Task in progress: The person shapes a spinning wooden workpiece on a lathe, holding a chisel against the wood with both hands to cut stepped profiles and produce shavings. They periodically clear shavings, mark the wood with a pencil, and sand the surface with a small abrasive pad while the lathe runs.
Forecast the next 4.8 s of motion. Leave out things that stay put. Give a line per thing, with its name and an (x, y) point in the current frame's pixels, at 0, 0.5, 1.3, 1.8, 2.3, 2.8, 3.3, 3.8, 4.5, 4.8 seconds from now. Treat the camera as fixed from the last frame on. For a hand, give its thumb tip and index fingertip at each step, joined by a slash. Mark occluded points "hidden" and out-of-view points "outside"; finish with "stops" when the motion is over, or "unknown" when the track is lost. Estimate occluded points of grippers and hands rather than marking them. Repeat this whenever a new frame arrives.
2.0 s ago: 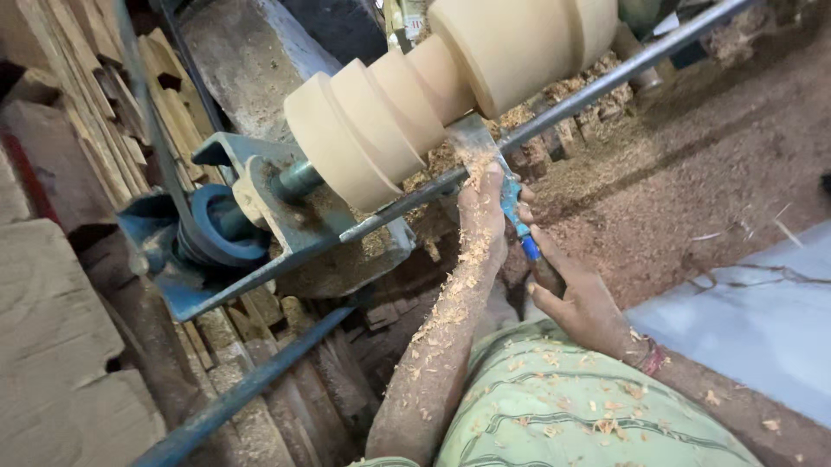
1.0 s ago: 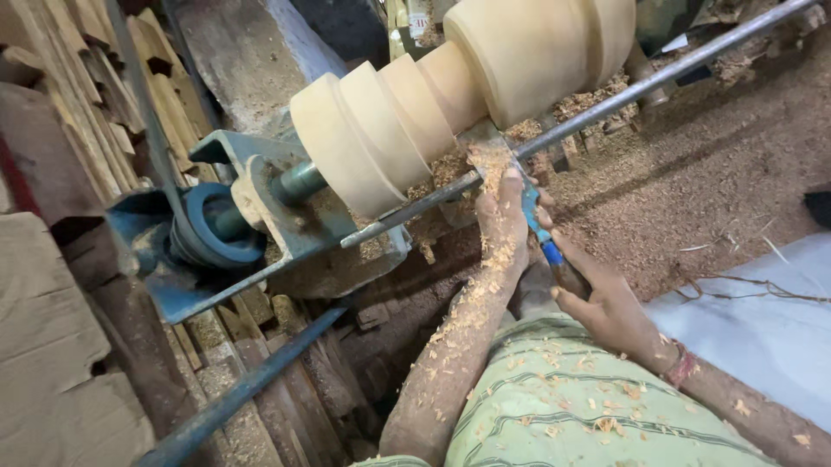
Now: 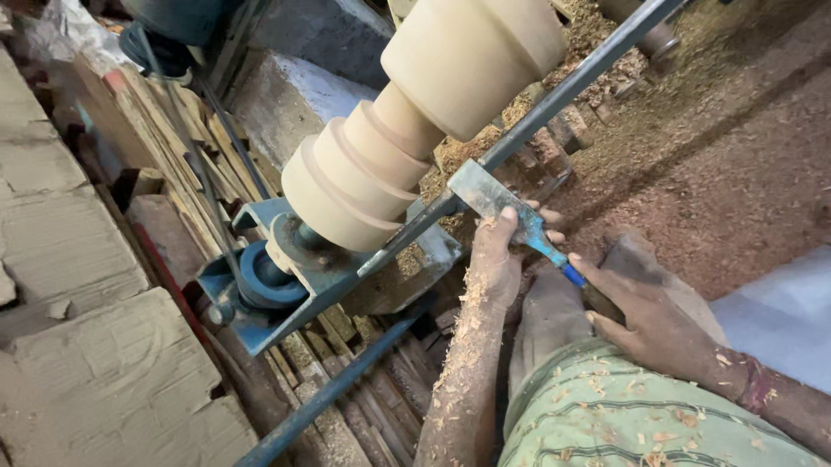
wide flat chisel with blue neck and wooden handle: (539, 240) (515, 231) (524, 223) (546, 231) (531, 209) (541, 211) (549, 200) (563, 192) (581, 219) (563, 193)
left hand: (508, 208)/(534, 205) (477, 190)/(509, 195) (492, 183)/(520, 191) (499, 192)/(541, 167) (499, 161)/(523, 167) (506, 162)/(533, 173) (520, 154)/(543, 166) (529, 145)/(558, 157) (542, 179)/(554, 177) (528, 149)/(544, 148)
right hand: (589, 322)/(573, 252) (555, 306)/(542, 239) (566, 306)/(554, 240) (601, 306)/(572, 240) (566, 288)/(559, 221) (581, 296)/(572, 223) (592, 286)/(583, 215) (610, 274)/(597, 209) (633, 283)/(615, 236) (607, 274)/(601, 204)

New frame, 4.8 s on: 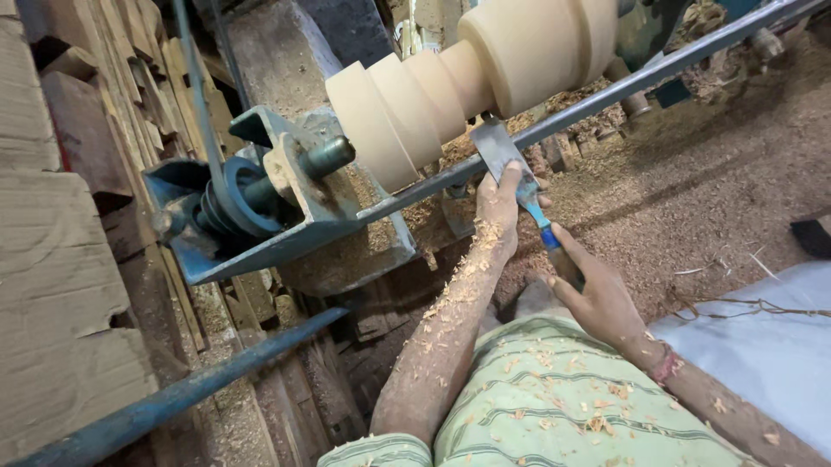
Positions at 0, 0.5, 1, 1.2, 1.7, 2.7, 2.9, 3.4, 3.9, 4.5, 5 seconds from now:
wide flat chisel with blue neck and wooden handle: (534, 209) (534, 209) (536, 210) (537, 208) (559, 245) (532, 222) (528, 223) (509, 226) (510, 234) (519, 222) (519, 222)
left hand: (515, 164)/(526, 168) (516, 162)/(529, 175) (516, 167)/(531, 175) (517, 159)/(530, 169) (503, 192)/(542, 214) (507, 170)/(525, 183) (512, 172)/(526, 185) (494, 172)/(511, 189) (496, 178)/(511, 192) (504, 170)/(518, 182) (501, 170)/(515, 179)
right hand: (554, 286)/(561, 225) (557, 288)/(565, 231) (557, 287)/(564, 225) (555, 283)/(562, 221) (586, 297)/(581, 257) (555, 296)/(556, 242) (553, 299)/(553, 241) (523, 306)/(531, 248) (521, 310)/(532, 248) (532, 296)/(539, 237) (541, 296)/(543, 237)

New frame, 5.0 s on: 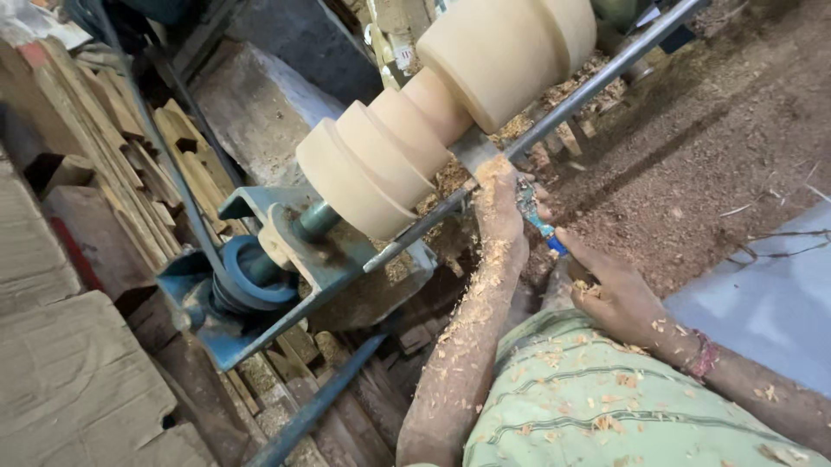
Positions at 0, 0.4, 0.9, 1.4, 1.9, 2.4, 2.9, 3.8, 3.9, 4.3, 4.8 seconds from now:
wide flat chisel with blue neck and wooden handle: (535, 218) (530, 224) (532, 222) (533, 223) (537, 220) (535, 224) (538, 223) (591, 274) (591, 274) (558, 272) (516, 230)
left hand: (503, 169)/(520, 174) (502, 170)/(523, 179) (501, 174)/(515, 175) (504, 175)/(515, 176) (508, 172)/(508, 162) (503, 172)/(523, 181) (507, 172)/(527, 183) (504, 231)/(541, 232) (487, 224)/(530, 221) (513, 229)/(519, 230) (487, 197)/(499, 202)
right hand: (575, 290)/(564, 229) (564, 299)/(557, 237) (564, 294)/(556, 232) (569, 301)/(561, 237) (570, 295)/(563, 231) (571, 296)/(564, 233) (578, 298)/(567, 233) (636, 339)/(631, 278) (636, 339)/(627, 277) (615, 318)/(582, 302) (555, 298)/(543, 238)

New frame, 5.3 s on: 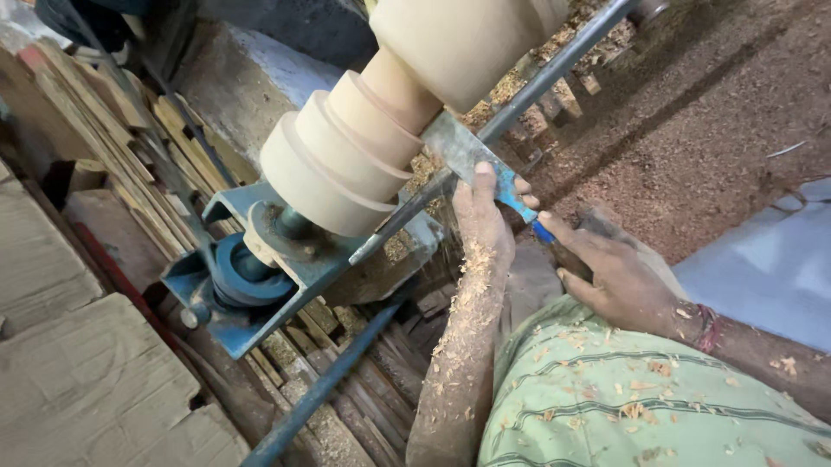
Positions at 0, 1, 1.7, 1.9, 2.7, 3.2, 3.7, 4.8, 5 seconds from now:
wide flat chisel with blue neck and wooden handle: (518, 206) (523, 195) (527, 177) (531, 177) (544, 178) (533, 161) (566, 186) (543, 174) (536, 171)
left hand: (481, 167)/(497, 173) (487, 156)/(506, 161) (499, 141)/(516, 146) (503, 140)/(523, 146) (512, 141)/(531, 147) (505, 125)/(524, 127) (532, 151)/(543, 145) (501, 129)/(521, 129) (506, 122)/(526, 123)
right hand: (561, 279)/(542, 212) (565, 268)/(550, 201) (566, 255)/(555, 191) (572, 254)/(563, 191) (587, 251)/(574, 185) (575, 237)/(566, 170) (619, 248)/(602, 197) (577, 243)/(570, 182) (575, 243)/(569, 177)

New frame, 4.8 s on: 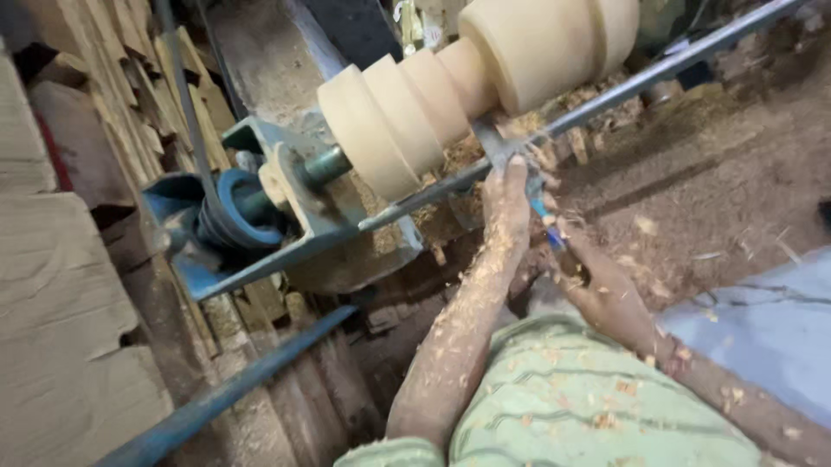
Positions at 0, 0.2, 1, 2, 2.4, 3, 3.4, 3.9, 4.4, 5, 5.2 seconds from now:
wide flat chisel with blue neck and wooden handle: (539, 208) (533, 205) (536, 210) (527, 214) (525, 216) (516, 218) (517, 219) (519, 213) (522, 216) (535, 207) (541, 214)
left hand: (513, 158)/(529, 165) (518, 154)/(533, 162) (517, 165)/(533, 173) (503, 167)/(519, 177) (503, 166)/(515, 169) (496, 169)/(509, 174) (497, 169)/(510, 177) (500, 162)/(512, 169) (503, 167)/(515, 177) (516, 157)/(527, 165) (521, 162)/(531, 169)
right hand: (554, 277)/(561, 220) (552, 276)/(561, 216) (556, 286)/(564, 225) (543, 290)/(549, 224) (540, 292)/(546, 226) (530, 290)/(539, 227) (532, 297)/(541, 232) (534, 286)/(541, 221) (535, 293)/(542, 228) (554, 284)/(558, 219) (562, 289)/(566, 224)

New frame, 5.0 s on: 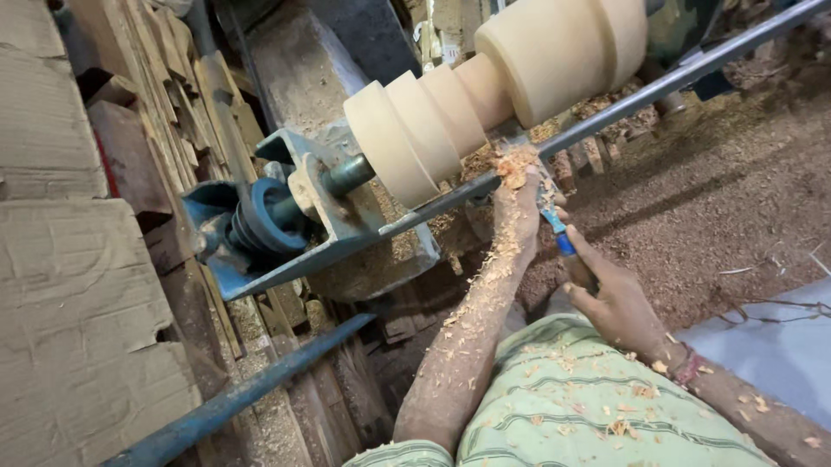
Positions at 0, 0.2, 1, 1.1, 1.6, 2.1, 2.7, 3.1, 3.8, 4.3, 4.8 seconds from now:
wide flat chisel with blue neck and wooden handle: (552, 217) (557, 223) (592, 284) (587, 292) (562, 299) (559, 271) (551, 256) (536, 243) (535, 236) (546, 228) (541, 237)
left hand: (532, 167)/(543, 175) (537, 172)/(548, 180) (517, 223)/(527, 221) (513, 232)/(523, 228) (487, 242)/(513, 240) (518, 236)/(527, 230) (530, 221)/(536, 224) (514, 201)/(528, 215) (514, 191)/(527, 204) (522, 183)/(548, 182) (522, 201)/(525, 194)
right hand: (571, 292)/(574, 228) (579, 298)/(583, 233) (622, 339)/(615, 293) (617, 344)/(608, 297) (597, 360)/(580, 310) (616, 330)/(566, 295) (578, 329)/(573, 269) (555, 318)/(558, 255) (557, 312)/(560, 247) (570, 307)/(571, 244) (564, 313)/(567, 252)

